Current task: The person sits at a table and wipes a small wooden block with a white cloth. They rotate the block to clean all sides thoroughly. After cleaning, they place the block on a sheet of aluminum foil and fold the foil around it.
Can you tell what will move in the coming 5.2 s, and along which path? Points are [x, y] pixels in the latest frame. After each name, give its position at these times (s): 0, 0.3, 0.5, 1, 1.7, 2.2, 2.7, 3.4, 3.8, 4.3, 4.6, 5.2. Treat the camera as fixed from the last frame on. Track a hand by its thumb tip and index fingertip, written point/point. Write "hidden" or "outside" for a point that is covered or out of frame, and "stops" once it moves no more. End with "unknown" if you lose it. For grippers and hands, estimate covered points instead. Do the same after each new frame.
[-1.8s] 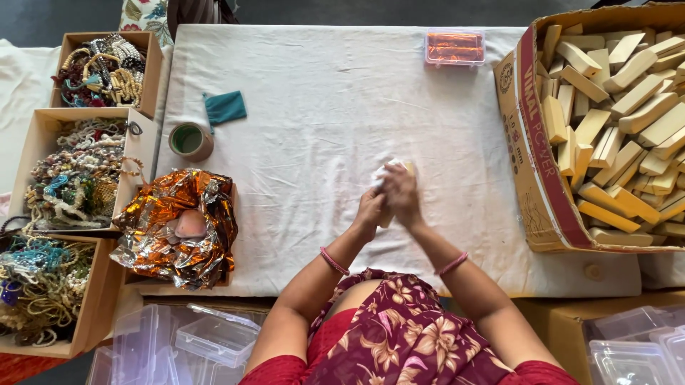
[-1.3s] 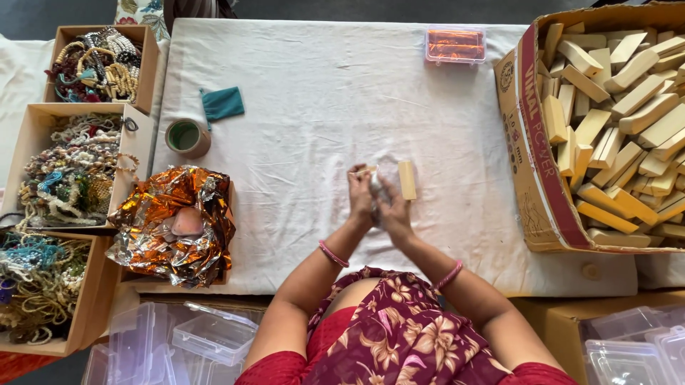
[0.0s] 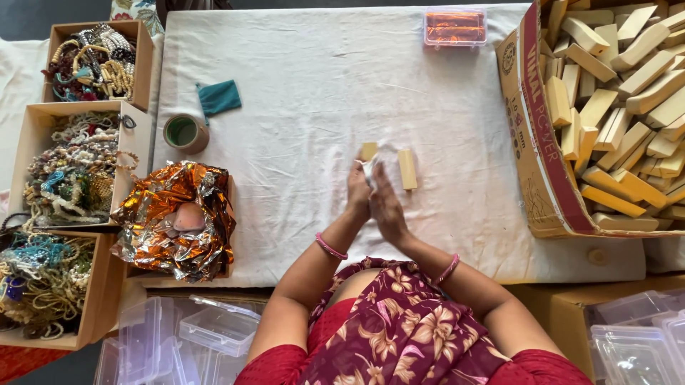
white cloth: [370, 171] [386, 177] [372, 187] [370, 172] [381, 158] [384, 179] [383, 154] [379, 184] [401, 166] [389, 161] [390, 180] [384, 164]
small wooden block: [368, 154] [379, 160] [356, 160] [360, 164] [364, 171] [364, 171] [364, 171] [364, 171] [364, 171] [364, 171] [357, 165] hidden
small wooden block: [407, 169] [407, 169] [407, 169] hidden hidden [375, 195] [381, 195] [378, 214] [397, 189] [394, 172] [392, 162] [396, 156]
left hand: [371, 163]/[368, 146] [374, 165]/[375, 154] [356, 158]/[350, 146] [364, 166]/[371, 157] [376, 174]/[372, 160] [369, 174]/[368, 165] [376, 168]/[384, 158] [371, 170]/[383, 172] [404, 188]/[402, 177] [390, 177]/[396, 184] [385, 162]/[385, 153] [386, 167]/[389, 159]
right hand: [373, 189]/[373, 164] [388, 173]/[386, 161] [378, 185]/[372, 177] [379, 189]/[376, 173] [387, 167]/[384, 153] [380, 178]/[376, 173] [383, 170]/[392, 142] [382, 196]/[380, 178] [405, 160]/[403, 160] [400, 163]/[400, 147] [393, 174]/[382, 172] [391, 162]/[401, 140]

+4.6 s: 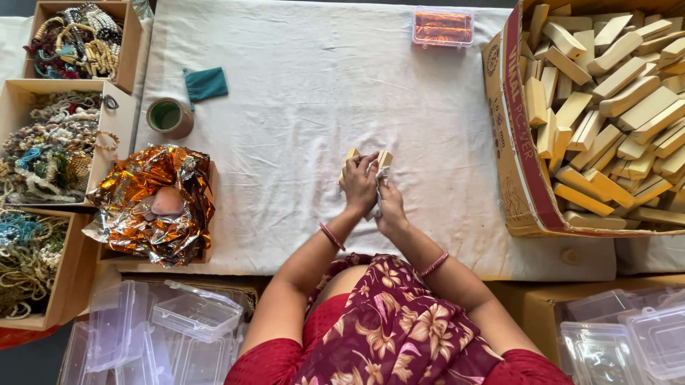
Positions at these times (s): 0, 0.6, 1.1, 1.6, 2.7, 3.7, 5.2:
white cloth: [380, 182] [375, 165] [375, 176] [385, 154] [382, 152] [387, 201] [350, 187]
small wooden block: [349, 165] hidden hidden hidden [381, 195] [388, 172] hidden
left hand: [376, 164]/[376, 154] [376, 168]/[379, 161] [356, 162]/[378, 168] [349, 158]/[371, 159] [376, 175]/[382, 168] [393, 178]/[393, 154] [341, 177]/[366, 171]
right hand: [383, 176]/[372, 173] [381, 163]/[392, 142] [378, 170]/[381, 153] [378, 169]/[377, 158] [388, 160]/[389, 140] [404, 174]/[384, 175] [351, 208]/[354, 180]

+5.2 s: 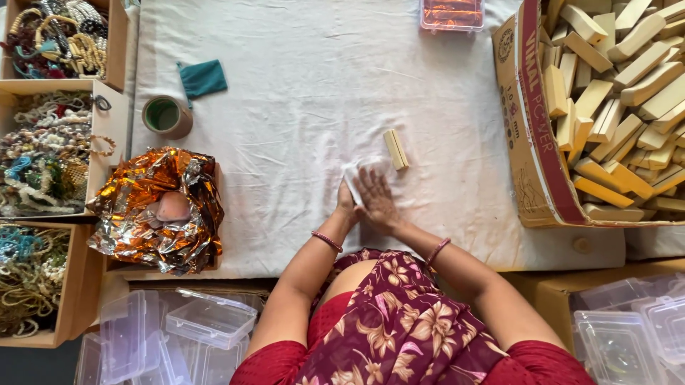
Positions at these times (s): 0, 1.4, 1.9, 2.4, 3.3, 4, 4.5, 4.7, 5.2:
white cloth: [353, 182] [355, 190] [399, 152] [406, 173] [380, 176] [392, 174] [375, 172] [378, 177] [375, 178]
small wooden block: hidden hidden [380, 174] [366, 168] stops
small wooden block: [396, 150] [396, 150] [396, 150] [394, 176] [370, 187] [380, 180] hidden hidden hidden
left hand: [343, 170]/[369, 163] [335, 170]/[374, 174] [367, 166]/[363, 155] [378, 167]/[384, 167] [360, 167]/[380, 169] [369, 175]/[376, 170] [352, 175]/[374, 174] [349, 174]/[373, 176] [347, 170]/[368, 175]
right hand: [355, 204]/[357, 175] [357, 214]/[358, 181] [393, 166]/[399, 145] [404, 174]/[403, 164] [386, 190]/[389, 164] [398, 178]/[395, 159] [369, 209]/[367, 177] [364, 223]/[361, 186] [365, 216]/[362, 181]

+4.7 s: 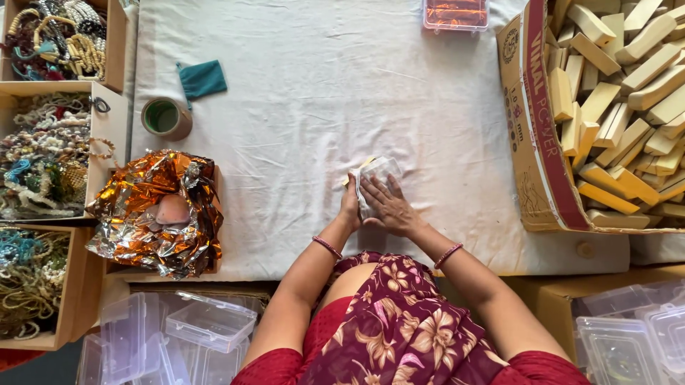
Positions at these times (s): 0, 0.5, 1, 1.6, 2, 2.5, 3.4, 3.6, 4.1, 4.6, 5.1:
white cloth: [377, 176] [374, 178] [371, 177] [374, 181] [379, 182] [384, 173] [373, 181] [376, 181] [399, 168] [381, 168] [391, 156]
small wooden block: [358, 171] [358, 171] [358, 171] [358, 171] [358, 171] [358, 171] [358, 171] [358, 171] [369, 181] [386, 171] [396, 188]
small wooden block: hidden hidden hidden hidden hidden [364, 190] hidden hidden hidden hidden [381, 213]
left hand: [348, 173]/[372, 175] [346, 170]/[367, 174] [346, 170]/[363, 175] [346, 172]/[369, 175] [346, 171]/[369, 174] [347, 171]/[372, 176] [349, 171]/[374, 173] [351, 171]/[377, 173] [372, 183]/[375, 178] [370, 175]/[375, 163] [369, 162]/[377, 157]
right hand: [363, 223]/[360, 186] [364, 216]/[361, 181] [366, 209]/[365, 175] [366, 213]/[364, 182] [371, 207]/[373, 175] [371, 204]/[376, 171] [371, 211]/[369, 181] [367, 223]/[366, 186] [413, 164]/[410, 160] [373, 190]/[371, 174] [395, 168]/[388, 156]

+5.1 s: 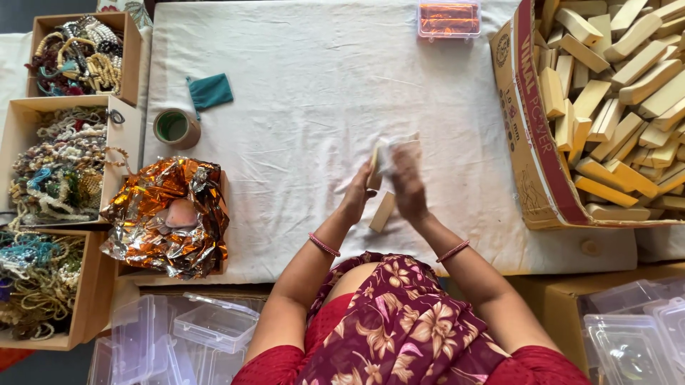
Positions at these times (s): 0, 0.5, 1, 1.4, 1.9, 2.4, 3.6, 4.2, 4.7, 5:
white cloth: [387, 158] [381, 159] [385, 151] [385, 149] [390, 158] [375, 147] [391, 156] [382, 190] [394, 152] [395, 155]
small wooden block: [375, 169] hidden hidden hidden [381, 187] hidden [380, 166] [363, 165] [378, 173] [389, 184]
left hand: [367, 166]/[375, 161] [353, 159]/[384, 160] [374, 159]/[386, 155] [386, 164]/[391, 155] [375, 161]/[380, 157] [374, 155]/[372, 147] [381, 165]/[384, 152] [354, 148]/[357, 140] [372, 153]/[383, 150] [394, 177]/[397, 165]
right hand: [391, 170]/[384, 159] [383, 171]/[380, 153] [390, 155]/[395, 134] [402, 144]/[404, 128] [386, 161]/[387, 141] [378, 163]/[382, 139] [384, 165]/[395, 141] [373, 170]/[367, 172] [396, 161]/[404, 140] [404, 152]/[397, 149]

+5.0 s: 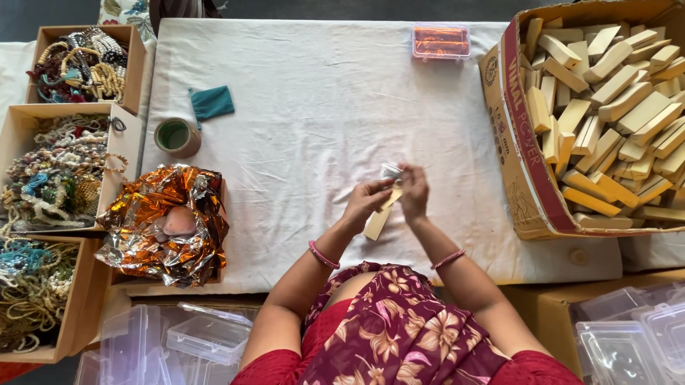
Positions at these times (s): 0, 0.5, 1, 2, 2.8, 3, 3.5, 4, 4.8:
white cloth: [392, 172] [404, 165] [398, 178] [374, 171] [387, 176] [359, 198] [378, 198] [370, 206] [358, 199]
small wooden block: [390, 196] [397, 191] [373, 172] [376, 160] [378, 177] [357, 168] [357, 187] [358, 192] [372, 188]
small wooden block: [377, 222] [377, 222] [377, 222] [377, 222] [377, 222] [377, 222] [377, 222] [399, 190] [422, 180]
left hand: [391, 193]/[394, 182] [385, 207]/[393, 178] [372, 174]/[376, 179] [349, 172]/[384, 165] [376, 183]/[381, 172] [349, 169]/[351, 158] [354, 184]/[354, 173] [348, 185]/[355, 180] [337, 182]/[353, 192]
right hand: [401, 170]/[395, 166] [427, 156]/[430, 148] [419, 168]/[420, 158] [383, 188]/[387, 162] [390, 176]/[392, 155] [365, 218]/[362, 195] [382, 196]/[378, 191] [379, 220]/[371, 215] [353, 223]/[352, 196]

